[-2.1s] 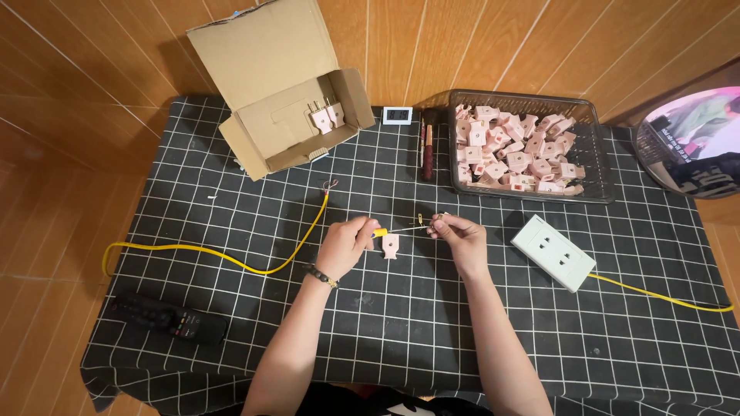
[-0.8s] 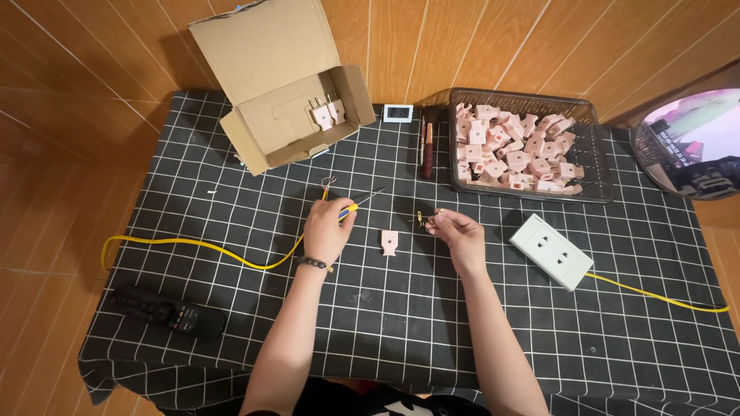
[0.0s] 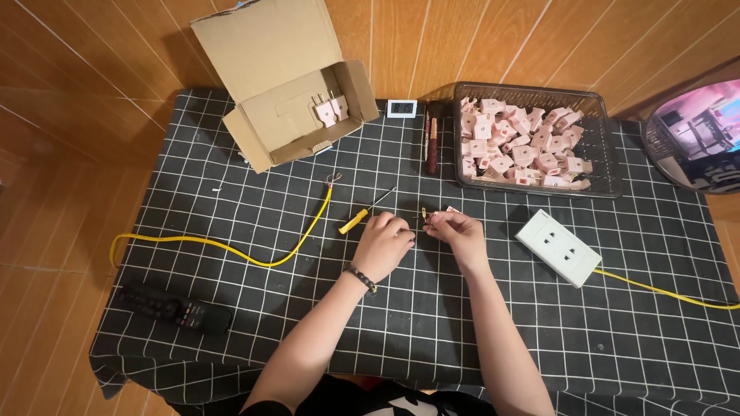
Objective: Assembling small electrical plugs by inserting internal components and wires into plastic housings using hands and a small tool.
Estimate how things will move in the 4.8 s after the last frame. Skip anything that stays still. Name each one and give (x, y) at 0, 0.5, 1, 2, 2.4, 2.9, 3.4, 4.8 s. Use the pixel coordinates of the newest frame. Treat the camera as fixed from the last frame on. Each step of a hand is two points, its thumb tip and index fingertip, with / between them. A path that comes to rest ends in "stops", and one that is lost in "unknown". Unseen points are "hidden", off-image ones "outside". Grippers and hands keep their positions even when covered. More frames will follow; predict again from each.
left hand: (411, 241)/(411, 236) (411, 231)/(411, 222) (406, 227)/(410, 218) (401, 224)/(406, 218) (406, 227)/(409, 223) (408, 226)/(410, 222) (407, 229)/(410, 224) (351, 219)/(357, 199)
right hand: (433, 217)/(430, 216) (427, 221)/(424, 217) (423, 223)/(418, 217) (417, 225)/(413, 219) (417, 226)/(414, 220) (415, 224)/(415, 219) (415, 225)/(414, 222) (442, 214)/(440, 211)

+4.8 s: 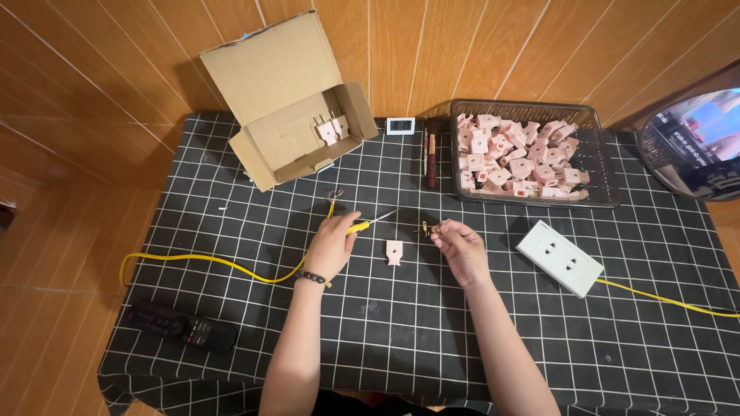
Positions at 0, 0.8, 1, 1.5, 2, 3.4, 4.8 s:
yellow-handled screwdriver: (364, 225) (380, 238) stops
left hand: (353, 235)/(359, 214) (378, 236)/(381, 232) (378, 237)/(380, 232) (375, 233)/(374, 238) (375, 236)/(376, 233) (377, 239)/(379, 232) (377, 244)/(382, 238)
right hand: (443, 228)/(441, 224) (439, 230)/(438, 226) (436, 232)/(436, 226) (428, 237)/(430, 232) stops

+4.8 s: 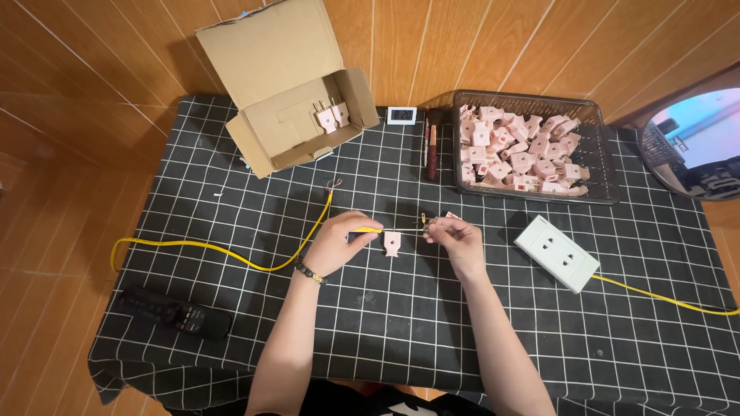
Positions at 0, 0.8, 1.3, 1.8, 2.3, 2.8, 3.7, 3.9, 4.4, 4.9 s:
yellow-handled screwdriver: (378, 230) (376, 228) (374, 231) (376, 227) (378, 233) (381, 231) (361, 204) (360, 203) (376, 208) (376, 208)
yellow cable with stripped end: (219, 248) (219, 248) (219, 248) (219, 248) (219, 248) (219, 248) (219, 248) (219, 248) (218, 248) (233, 235)
brass plug pin: (427, 230) (425, 230) (423, 231) (425, 229) (427, 227) (428, 226) (468, 208) (461, 209) (443, 217) (423, 225)
left hand: (376, 233)/(382, 227) (375, 230)/(377, 222) (369, 224)/(372, 217) (376, 227)/(382, 214) (375, 227)/(379, 222) (375, 224)/(380, 219) (353, 201)/(357, 197) (356, 211)/(357, 190) (335, 206)/(335, 190) (385, 219)/(385, 208)
right hand: (429, 228)/(430, 224) (428, 226)/(429, 223) (426, 228)/(427, 225) (426, 227)/(428, 224) (430, 225)/(432, 222) (433, 224)/(435, 220) (479, 207)/(477, 205) (470, 207)/(469, 207) (455, 215)/(453, 214) (430, 223)/(428, 221)

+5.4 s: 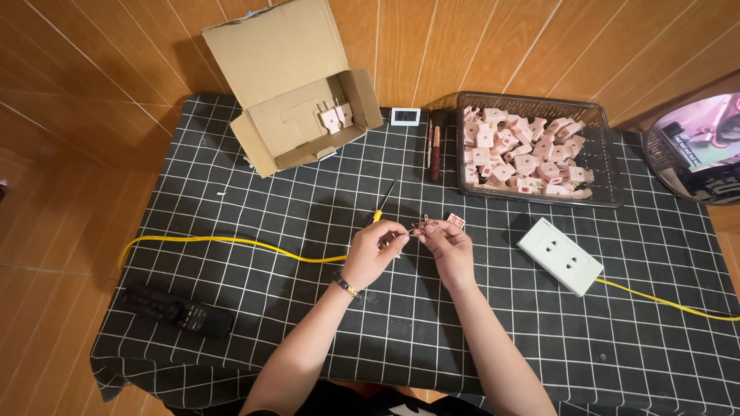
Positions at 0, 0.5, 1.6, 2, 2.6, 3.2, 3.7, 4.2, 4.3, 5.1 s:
yellow-handled screwdriver: (378, 214) (378, 214) (378, 214) (378, 214) (378, 214) (378, 214) (377, 221) (364, 218) (369, 225) (371, 228)
brass plug pin: (417, 231) (416, 232) (414, 234) (411, 239) (409, 244) (411, 240) (421, 232) stops
left hand: (407, 237)/(406, 233) (409, 235)/(404, 235) (406, 238)/(398, 239) (403, 237)/(395, 234) (401, 241)/(394, 231) (399, 242)/(397, 214) (371, 238)/(371, 215) (358, 215)/(356, 210) (364, 219)/(361, 217) (365, 224)/(362, 224)
right hand: (429, 226)/(427, 225) (426, 227)/(423, 228) (414, 237)/(417, 232) (408, 245)/(411, 240) (407, 250)/(409, 247) (411, 240)/(413, 240) (421, 233)/(422, 233) stops

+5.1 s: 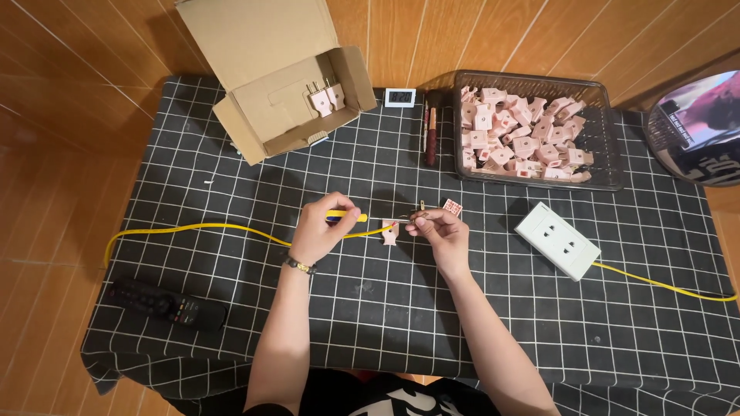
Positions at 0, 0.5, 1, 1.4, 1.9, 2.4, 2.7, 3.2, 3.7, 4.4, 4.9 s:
yellow-handled screwdriver: (363, 217) (361, 220) (363, 217) (363, 219) (365, 218) (362, 219) (363, 220) (363, 222) (365, 220) (343, 201) (343, 201)
left hand: (358, 211)/(355, 211) (357, 217)/(359, 211) (361, 211)/(365, 193) (363, 217)/(367, 199) (364, 213)/(366, 201) (362, 216)/(362, 213) (362, 217)/(361, 216) (362, 213)/(364, 201) (365, 217)/(373, 198) (389, 217)/(388, 212) (396, 220)/(397, 211)
right hand: (418, 218)/(417, 214) (415, 221)/(415, 218) (418, 219)/(417, 216) (416, 220)/(416, 217) (417, 218)/(418, 214) (422, 217)/(420, 213) (418, 219)/(417, 216) (417, 219)/(417, 217) (420, 217)/(420, 216) (423, 216)/(427, 210) (421, 214)/(428, 203)

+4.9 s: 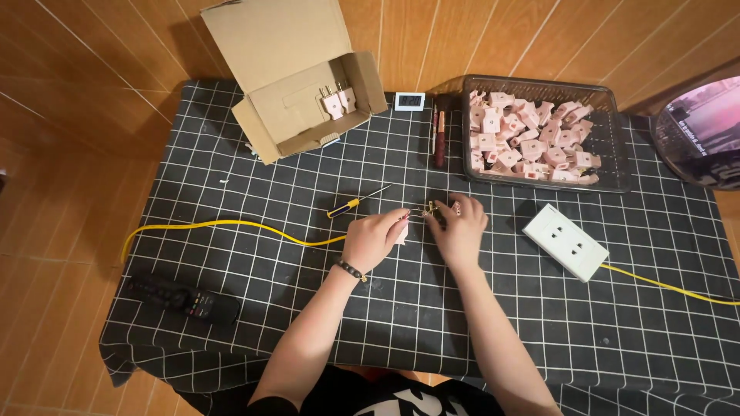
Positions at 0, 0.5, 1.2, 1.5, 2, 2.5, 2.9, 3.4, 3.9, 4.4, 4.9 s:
yellow-handled screwdriver: (354, 202) (354, 202) (354, 202) (354, 202) (354, 202) (354, 202) (354, 202) (354, 202) (354, 202) (354, 202) (369, 198)
yellow cable with stripped end: (240, 222) (242, 223) (248, 212) (251, 213) (250, 209) (250, 210) (249, 208) (249, 208) (248, 215) stops
brass plug pin: (431, 207) (443, 201) (432, 217) (430, 218) (426, 223) (426, 225) (424, 228) (423, 226) (427, 223) (425, 220) (428, 214)
left hand: (406, 221)/(406, 213) (408, 219)/(412, 212) (424, 225)/(425, 222) (424, 225)/(427, 224) (418, 221)/(419, 221) (419, 225)/(423, 225) (418, 225)/(419, 227) (415, 226)/(416, 226) (419, 227)/(419, 229) (408, 220)/(410, 219) (357, 188)/(364, 190)
right hand: (429, 216)/(437, 205) (448, 206)/(446, 204) (439, 213)/(435, 207) (439, 213)/(436, 207) (428, 222)/(426, 217) (430, 223)/(429, 221) (423, 229)/(423, 223) (426, 226)/(424, 222) (429, 217)/(427, 216) (428, 214)/(428, 211) (434, 211)/(434, 208)

